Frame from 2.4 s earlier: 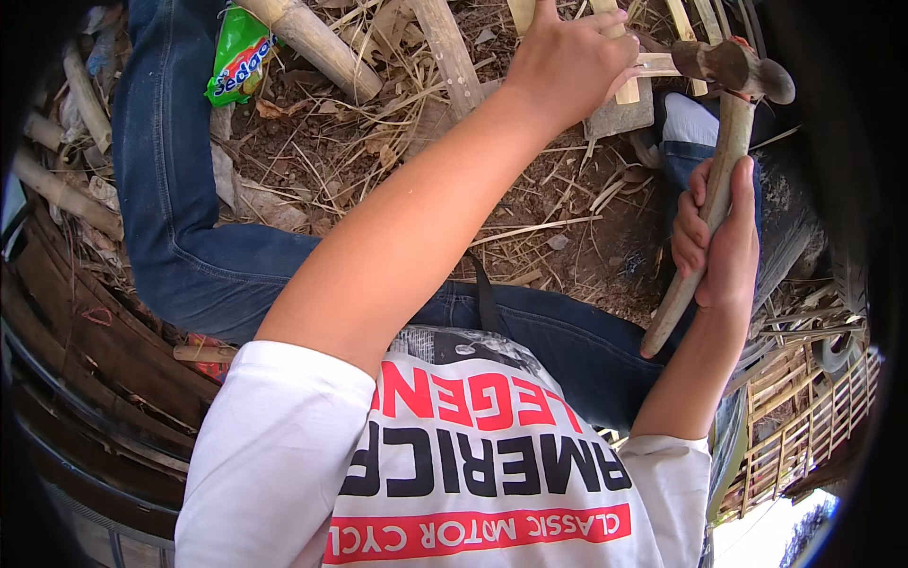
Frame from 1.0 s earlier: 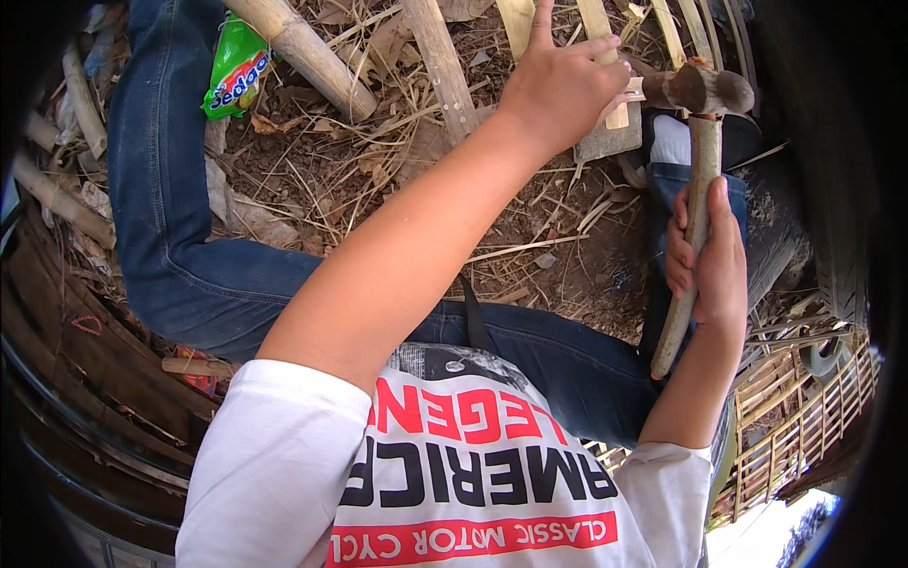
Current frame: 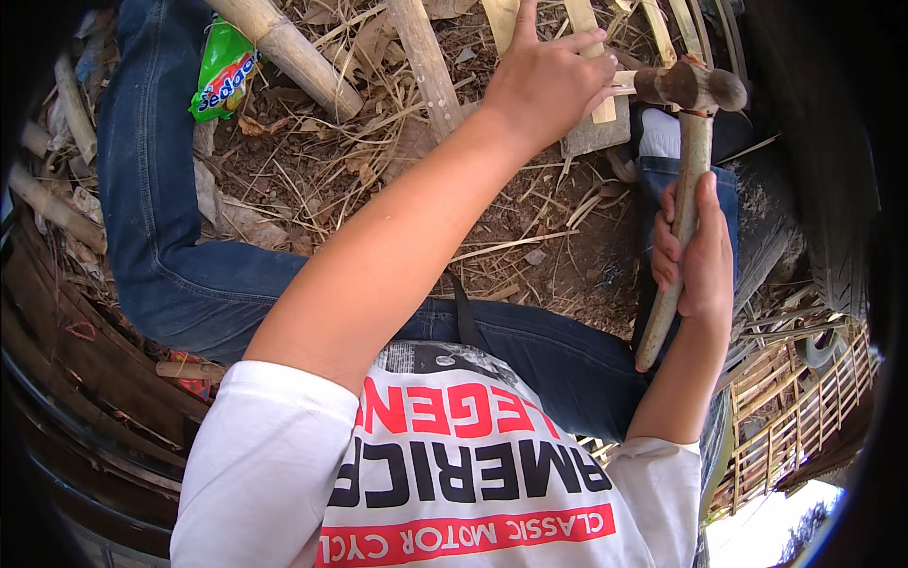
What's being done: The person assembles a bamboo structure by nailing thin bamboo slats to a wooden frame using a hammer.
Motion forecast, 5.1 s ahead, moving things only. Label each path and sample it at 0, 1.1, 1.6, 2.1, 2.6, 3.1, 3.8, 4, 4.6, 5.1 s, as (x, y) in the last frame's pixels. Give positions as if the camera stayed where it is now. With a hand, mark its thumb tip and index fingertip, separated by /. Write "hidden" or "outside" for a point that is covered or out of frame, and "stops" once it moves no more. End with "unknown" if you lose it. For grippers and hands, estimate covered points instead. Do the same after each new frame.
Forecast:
ball-peen hammer with wooden handle: (694, 168) (710, 173) (699, 170) (690, 169) (718, 180) (684, 168) (712, 169) (675, 165) (681, 165) (708, 176)
left hand: (610, 77)/(607, 62) (613, 80)/(609, 63) (611, 79)/(612, 59) (608, 78)/(607, 60) (608, 97)/(613, 53) (595, 111)/(605, 42) stops
right hand: (715, 168)/(674, 209) (714, 162)/(672, 203) (702, 155)/(664, 199) (707, 161)/(665, 202) (698, 183)/(684, 210) (669, 181)/(662, 180) (704, 177)/(684, 173) (675, 174)/(670, 169) (683, 176)/(675, 172) (686, 174)/(677, 171)

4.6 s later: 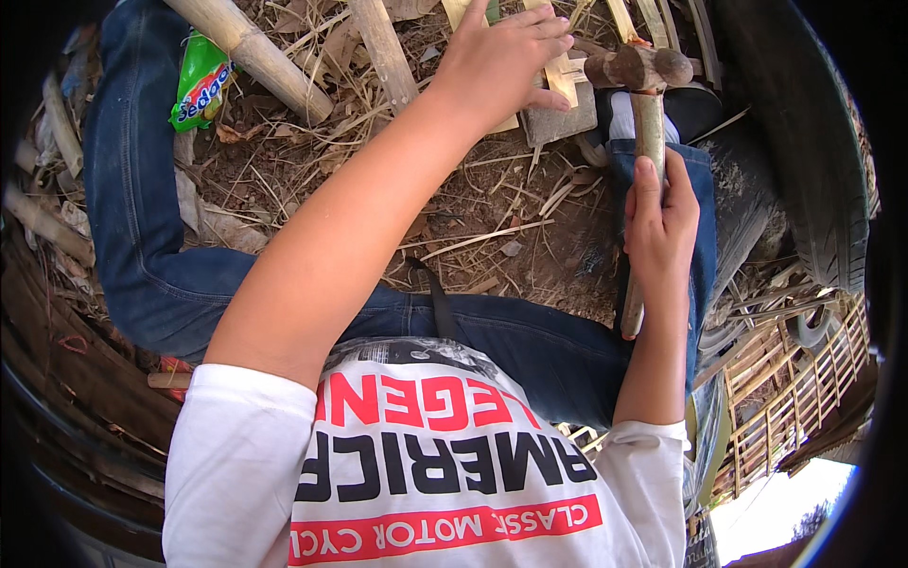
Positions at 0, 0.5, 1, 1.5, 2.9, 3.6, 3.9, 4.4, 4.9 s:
ball-peen hammer with wooden handle: (650, 145) (678, 153) (702, 152) (696, 146) (692, 147) (652, 145) (642, 148) (639, 151) (636, 142)
left hand: (566, 94)/(572, 27) (565, 98)/(573, 34) (568, 98)/(577, 34) (561, 98)/(572, 38) (564, 101)/(571, 40) (573, 45)/(562, 35) (583, 44)/(564, 31) (576, 43)/(555, 29) (567, 38)/(545, 31)
right hand: (652, 155)/(646, 153) (655, 153)/(647, 151) (677, 158)/(661, 157) (682, 160)/(665, 160) (665, 151)/(657, 155) (642, 161)/(640, 164) (633, 159)/(633, 161) (629, 162)/(631, 162) (625, 155)/(633, 150)

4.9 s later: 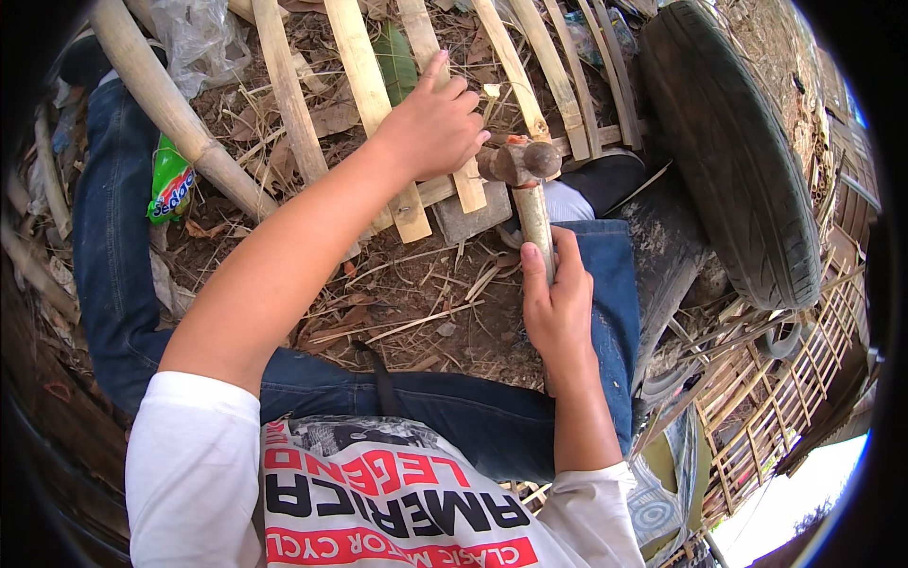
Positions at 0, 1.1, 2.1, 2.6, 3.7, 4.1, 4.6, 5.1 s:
ball-peen hammer with wooden handle: (536, 230) (534, 235) (554, 242) (569, 242) (588, 238) (537, 234) (551, 230) (586, 237)
right hand: (524, 245)/(535, 237) (523, 251)/(531, 245) (535, 253)/(540, 241) (549, 260)/(554, 250) (569, 250)/(564, 247) (541, 251)/(543, 248) (542, 250)/(543, 252) (554, 251)/(555, 249)

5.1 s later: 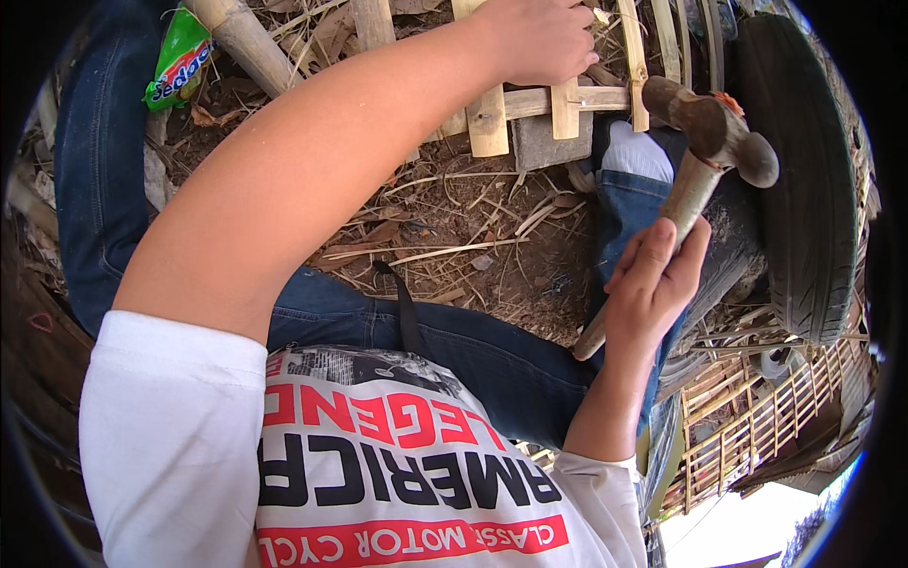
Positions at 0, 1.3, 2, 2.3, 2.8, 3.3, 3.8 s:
ball-peen hammer with wooden handle: (684, 203) (633, 191) (661, 198) (656, 198) (623, 176) (676, 204) (653, 204)
right hand: (651, 207)/(643, 205) (641, 205)/(633, 204) (655, 211)/(644, 201) (651, 211)/(637, 205) (638, 202)/(625, 201) (666, 217)/(649, 210) (628, 209)/(618, 209)

